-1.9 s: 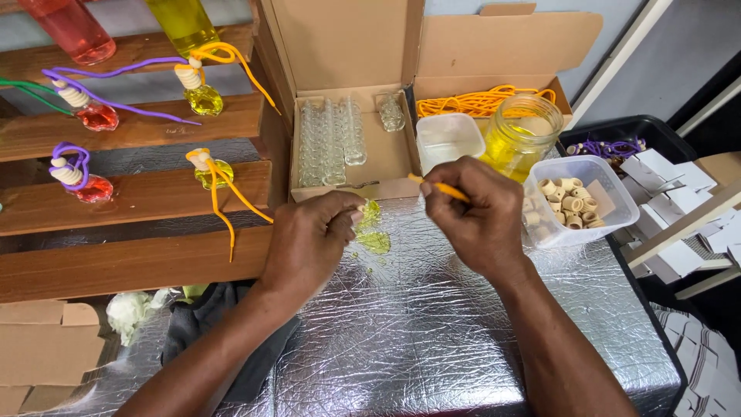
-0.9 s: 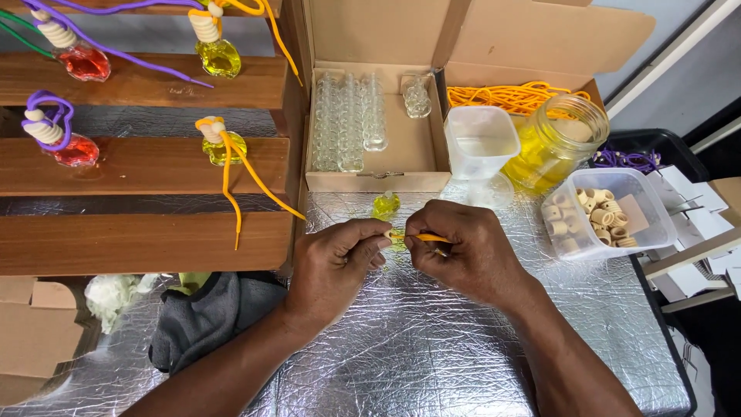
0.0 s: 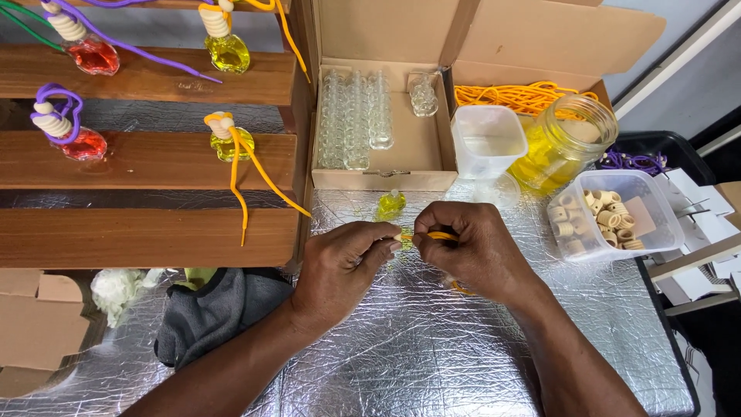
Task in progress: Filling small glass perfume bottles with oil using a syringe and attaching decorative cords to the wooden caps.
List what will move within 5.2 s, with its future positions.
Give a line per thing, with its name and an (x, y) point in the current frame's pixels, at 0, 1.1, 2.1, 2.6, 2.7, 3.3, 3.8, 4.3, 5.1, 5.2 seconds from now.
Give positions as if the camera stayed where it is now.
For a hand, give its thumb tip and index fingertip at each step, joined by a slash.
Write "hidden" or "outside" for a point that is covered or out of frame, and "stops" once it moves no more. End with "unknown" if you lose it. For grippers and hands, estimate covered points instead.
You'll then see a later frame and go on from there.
orange cord: (439, 235) (430, 240) (417, 252) (338, 219) (332, 213) (398, 267) (407, 257) (391, 249) (379, 270) (380, 266)
left hand: (390, 238)/(400, 228) (389, 240)/(397, 234) (382, 233)/(383, 243) (243, 184)/(256, 190) (231, 175)/(243, 175) (383, 262)/(383, 190) (423, 288)/(409, 228) (412, 266)/(404, 232) (393, 237)/(394, 235) (389, 234)/(395, 233)
right hand: (418, 248)/(416, 245) (410, 249)/(402, 245) (397, 262)/(389, 252) (417, 248)/(412, 239) (422, 248)/(416, 242) (423, 240)/(412, 235) (423, 249)/(414, 242) (414, 246)/(409, 237) (402, 248)/(399, 239) (403, 244)/(394, 232)

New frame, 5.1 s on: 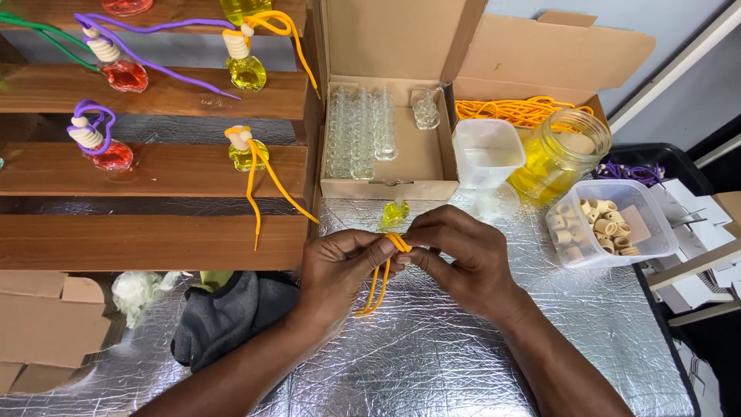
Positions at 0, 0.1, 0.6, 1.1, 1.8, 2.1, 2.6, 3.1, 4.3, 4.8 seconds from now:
small glass bottle of yellow oil: (396, 212) (396, 212) (396, 212) (396, 212) (396, 212) (396, 212) (396, 212) (396, 212) (392, 207) (406, 237)
orange cord: (382, 272) (382, 269) (397, 229) (387, 237) (403, 244) (399, 245) (392, 256) (380, 250) (454, 193) (483, 200)
small wooden bead: hidden hidden hidden hidden (402, 244) (404, 243) (412, 239) (419, 237) hidden hidden
left hand: (395, 241)/(396, 240) (391, 239)/(397, 238) (376, 238)/(382, 251) (364, 241)/(370, 259) (389, 248)/(398, 255) (391, 250)/(397, 248) (385, 267)/(387, 262) (367, 226)/(381, 224) (388, 219)/(386, 197) (408, 250)/(410, 232)
right hand: (403, 251)/(400, 242) (404, 247)/(396, 236) (411, 229)/(404, 222) (406, 238)/(393, 226) (400, 246)/(390, 234) (396, 250)/(383, 231) (394, 257)/(381, 245) (424, 242)/(408, 223) (501, 167)/(483, 159) (500, 181)/(499, 167)

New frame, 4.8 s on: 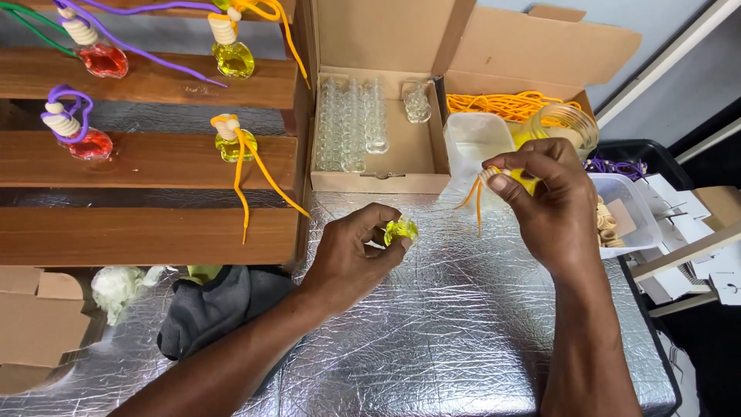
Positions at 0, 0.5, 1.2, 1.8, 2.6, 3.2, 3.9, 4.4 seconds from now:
small glass bottle of yellow oil: (399, 231) (397, 243) (398, 256) (403, 258) (401, 260) (402, 276) (395, 280) (402, 267)
orange cord: (476, 193) (428, 221) (418, 239) (426, 244) (429, 243) (422, 254) (442, 279) (417, 253)
ribbed wooden cap: (491, 176) (420, 226) (411, 247) (415, 246) (416, 248) (411, 257) (411, 262) (407, 253)
left hand: (402, 244)/(404, 225) (408, 255)/(405, 241) (410, 267)/(412, 248) (415, 269)/(421, 250) (411, 268)/(414, 262) (403, 262)/(427, 263) (400, 259)/(414, 283) (401, 254)/(419, 252)
right hand: (493, 175)/(492, 160) (424, 231)/(415, 217) (419, 245)/(410, 241) (418, 252)/(408, 246) (418, 252)/(419, 250) (421, 263)/(407, 248) stops

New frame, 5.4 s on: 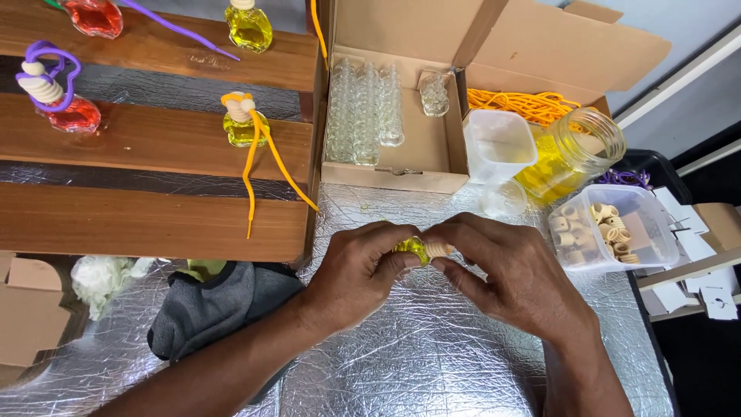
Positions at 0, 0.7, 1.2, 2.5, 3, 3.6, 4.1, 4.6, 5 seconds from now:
small glass bottle of yellow oil: (412, 249) (411, 252) (411, 255) (408, 246) (406, 238) (398, 231) (404, 243) (401, 259) (398, 241)
orange cord: hidden hidden (442, 255) (434, 241) (452, 241) (461, 226) (425, 248) (430, 247) (441, 227)
ribbed wooden cap: (437, 247) (429, 251) (429, 252) (423, 244) (425, 236) (419, 227) (418, 248) (421, 244) (422, 241)
small wooden bead: hidden hidden hidden hidden (445, 235) (436, 222) hidden hidden hidden
left hand: (415, 255)/(421, 243) (421, 261)/(421, 247) (420, 255)/(423, 262) (407, 251)/(421, 233) (402, 243)/(414, 226) (409, 240)/(413, 225) (433, 263)/(436, 223) (433, 254)/(441, 245) (419, 247)/(432, 229)
right hand: (439, 261)/(428, 241) (428, 255)/(437, 254) (424, 259)/(448, 256) (420, 241)/(438, 254) (423, 230)/(434, 240) (450, 218)/(447, 230) (439, 247)/(436, 245) (442, 240)/(443, 252) (456, 209)/(453, 215)

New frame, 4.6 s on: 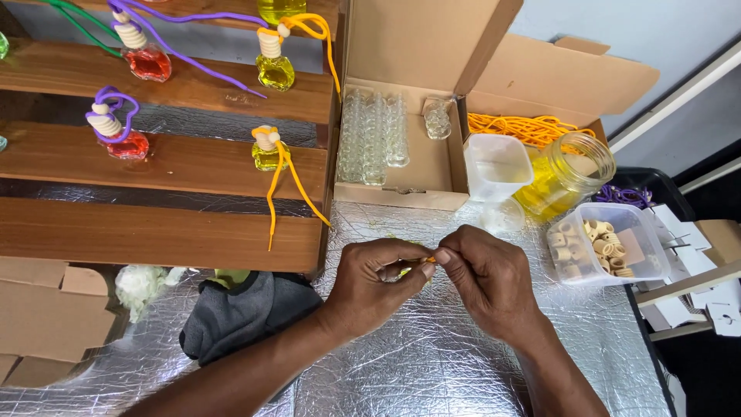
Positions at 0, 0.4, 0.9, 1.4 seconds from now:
small glass bottle of yellow oil: (404, 270) (402, 254) (399, 237) (397, 222)
orange cord: (430, 259) (440, 241) (435, 207) (425, 205)
ribbed wooden cap: (422, 256) (423, 254) (409, 213) (397, 210)
left hand: (433, 265)/(440, 258) (421, 260)/(432, 243) (409, 220)/(414, 199) (395, 212)/(404, 193)
right hand: (440, 253)/(442, 264) (453, 225)/(451, 231) (463, 210)/(458, 208) (453, 214)/(448, 207)

